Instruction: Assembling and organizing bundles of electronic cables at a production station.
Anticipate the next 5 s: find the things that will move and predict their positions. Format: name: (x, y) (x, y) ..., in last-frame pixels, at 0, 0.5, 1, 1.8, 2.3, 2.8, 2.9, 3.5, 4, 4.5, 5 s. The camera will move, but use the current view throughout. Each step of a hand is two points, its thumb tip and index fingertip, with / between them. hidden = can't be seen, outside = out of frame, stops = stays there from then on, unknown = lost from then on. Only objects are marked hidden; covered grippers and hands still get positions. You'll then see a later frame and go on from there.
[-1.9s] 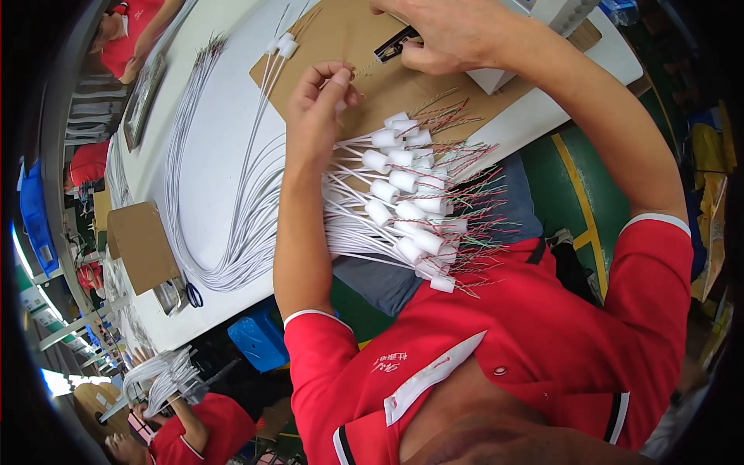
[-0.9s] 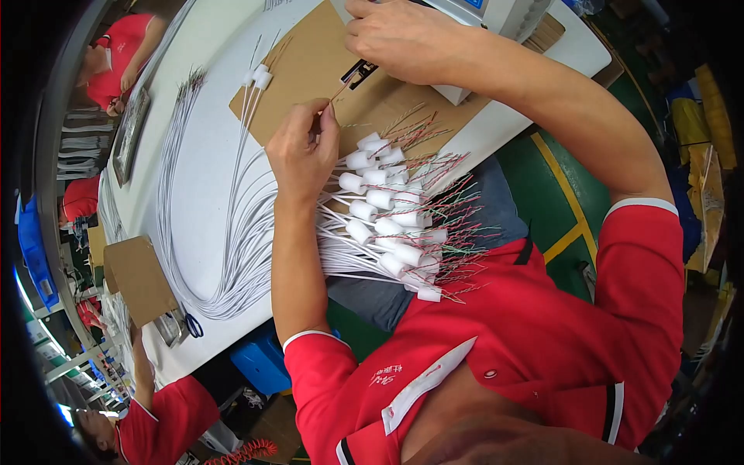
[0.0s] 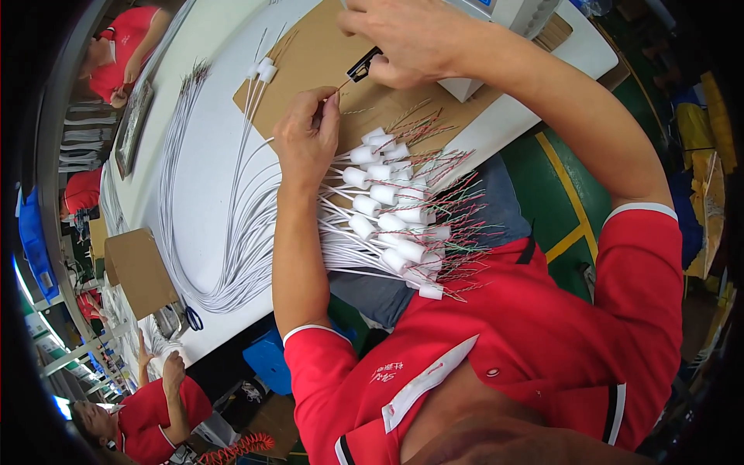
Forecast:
white cable with cylindrical sleeve and twisted wires: (316, 119) (318, 120) (314, 122) (304, 135) (326, 133) (328, 126) (334, 125) (350, 168) (359, 161) hidden hidden
white cable with cylindrical sleeve and twisted wires: (269, 73) (269, 73) (269, 73) (269, 73) (269, 73) (269, 73) (269, 73) (269, 73) (269, 73) (265, 58) (359, 37)
left hand: (333, 98)/(331, 94) (335, 100)/(332, 96) (335, 112)/(327, 102) (320, 147)/(316, 124) (341, 142)/(333, 115) (341, 133)/(332, 107) (341, 134)/(333, 108) (255, 135)/(251, 135) (250, 138)/(251, 135) (248, 124)/(238, 117) (317, 99)/(285, 79)
right hand: (384, 53)/(373, 25) (377, 52)/(355, 23) (380, 61)/(361, 29) (336, 90)/(322, 77) (346, 130)/(346, 117) (349, 128)/(353, 116) (351, 131)/(358, 122) (369, 218)/(369, 196) (365, 150)/(364, 126) (374, 119)/(369, 103) (368, 33)/(353, 28)

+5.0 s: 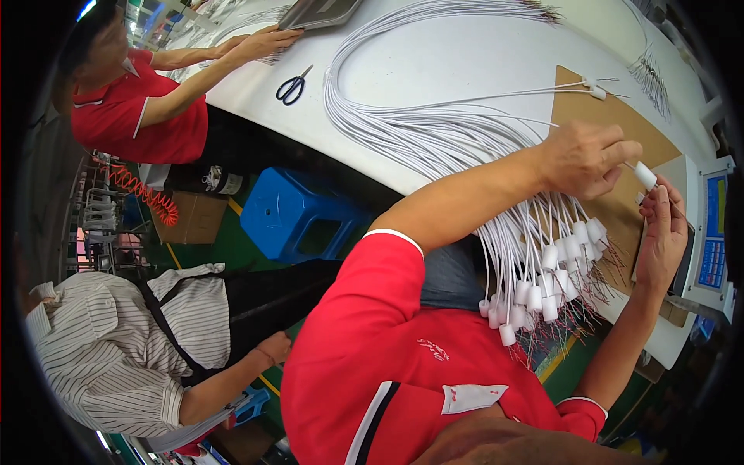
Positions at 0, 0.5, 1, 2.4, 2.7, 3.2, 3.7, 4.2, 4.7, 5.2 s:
white cable with cylindrical sleeve and twisted wires: (645, 176) (632, 193) (598, 184) (594, 196) (595, 196) (596, 193) (595, 191) (595, 193) (599, 190) (603, 192)
left hand: (615, 168)/(635, 150) (632, 220)/(649, 191) (622, 204)/(631, 201) (619, 207)/(615, 216) (620, 207)/(615, 217) (623, 202)/(617, 211) (626, 202)/(620, 212) (620, 213)/(614, 209) (622, 212)/(623, 203) (618, 213)/(629, 198)
right hand: (659, 191)/(656, 175) (651, 210)/(648, 201) (644, 219)/(642, 208) (653, 236)/(658, 208) (652, 235)/(663, 206) (646, 227)/(661, 205) (643, 221)/(656, 200) (632, 213)/(648, 192) (639, 207)/(655, 189) (651, 219)/(652, 203)

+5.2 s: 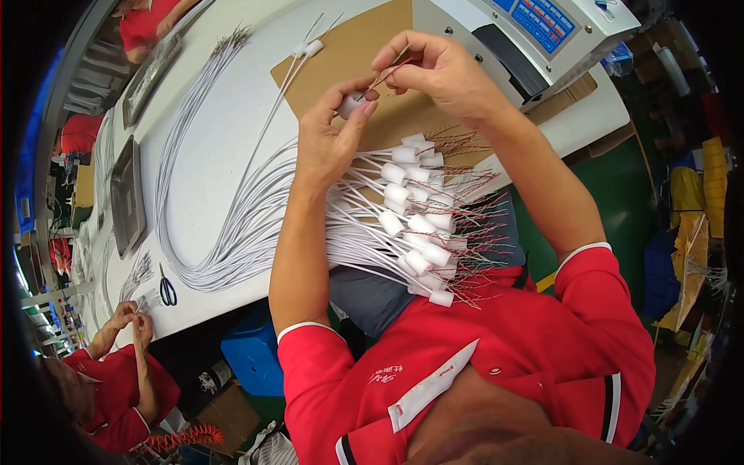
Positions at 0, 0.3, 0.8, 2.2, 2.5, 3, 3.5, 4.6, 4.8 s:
white cable with cylindrical sleeve and twisted wires: (351, 106) (359, 107) (341, 109) (342, 122) (342, 123) (350, 113) (351, 113) (361, 108) (359, 106)
left hand: (371, 104)/(368, 83) (373, 109)/(371, 84) (374, 109)/(365, 85) (363, 104)/(363, 99) (365, 110)/(366, 104) (373, 99)/(373, 96) (373, 98)/(372, 94) (386, 97)/(379, 89) (383, 101)/(375, 84)
right hand: (388, 73)/(376, 62) (402, 102)/(392, 98) (414, 102)/(412, 92) (411, 91)/(411, 82) (429, 79)/(430, 74) (446, 65)/(448, 58) (445, 60)/(445, 54) (440, 58)/(430, 29) (437, 66)/(433, 38)

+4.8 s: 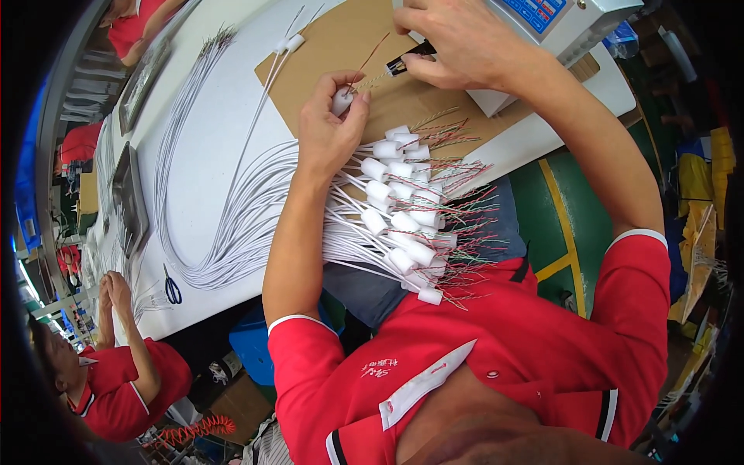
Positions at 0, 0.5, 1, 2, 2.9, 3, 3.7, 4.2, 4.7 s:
left hand: (365, 94)/(357, 76) (363, 100)/(344, 63) (365, 98)/(342, 60) (356, 83)/(355, 81) (360, 94)/(361, 90) (361, 95)/(361, 90) (362, 91)/(360, 88) (371, 90)/(365, 81) (353, 111)/(344, 94)
right hand: (418, 55)/(412, 25) (364, 87)/(362, 71) (363, 92)/(368, 83) (433, 51)/(432, 37) (422, 47)/(427, 42) (421, 47)/(425, 42) (412, 58)/(414, 24) (415, 63)/(412, 27) (424, 61)/(420, 34)

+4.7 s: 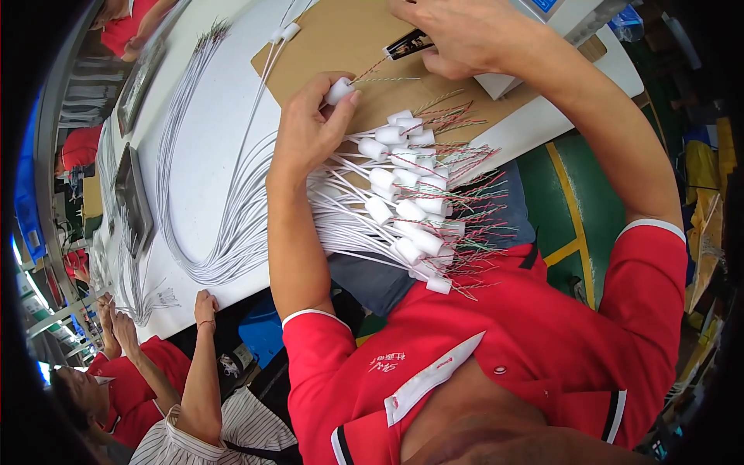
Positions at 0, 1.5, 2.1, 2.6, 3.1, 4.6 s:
white cable with cylindrical sleeve and twisted wires: (338, 91) (326, 114) (350, 151) (344, 144) (363, 154) hidden
white cable with cylindrical sleeve and twisted wires: (289, 31) (289, 31) (289, 31) (289, 31) (289, 31) (346, 102)
left hand: (356, 95)/(345, 79) (334, 129)/(344, 109) (284, 79)/(285, 72) (285, 80)/(277, 79) (272, 99)/(261, 98) (367, 96)/(345, 58)
right hand: (427, 42)/(422, 14) (350, 86)/(349, 88) (394, 152)/(393, 144) (379, 142)/(378, 132) (429, 185)/(429, 152) (377, 71)/(370, 55)

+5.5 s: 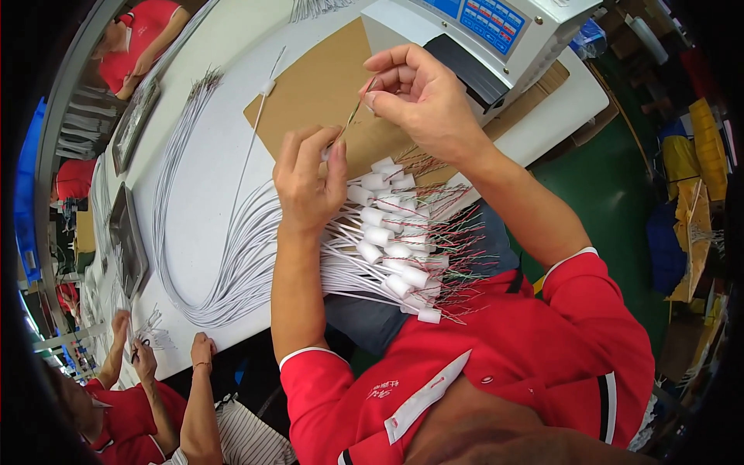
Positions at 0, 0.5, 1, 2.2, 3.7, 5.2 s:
left hand: (340, 140)/(332, 123) (326, 133)/(338, 143) (332, 136)/(333, 136) (334, 134)/(324, 130) (349, 148)/(336, 132) (343, 126)/(339, 123)
right hand: (370, 96)/(367, 69) (380, 135)/(368, 130) (379, 116)/(368, 104) (330, 144)/(315, 114) (365, 124)/(366, 114) (401, 84)/(404, 72)

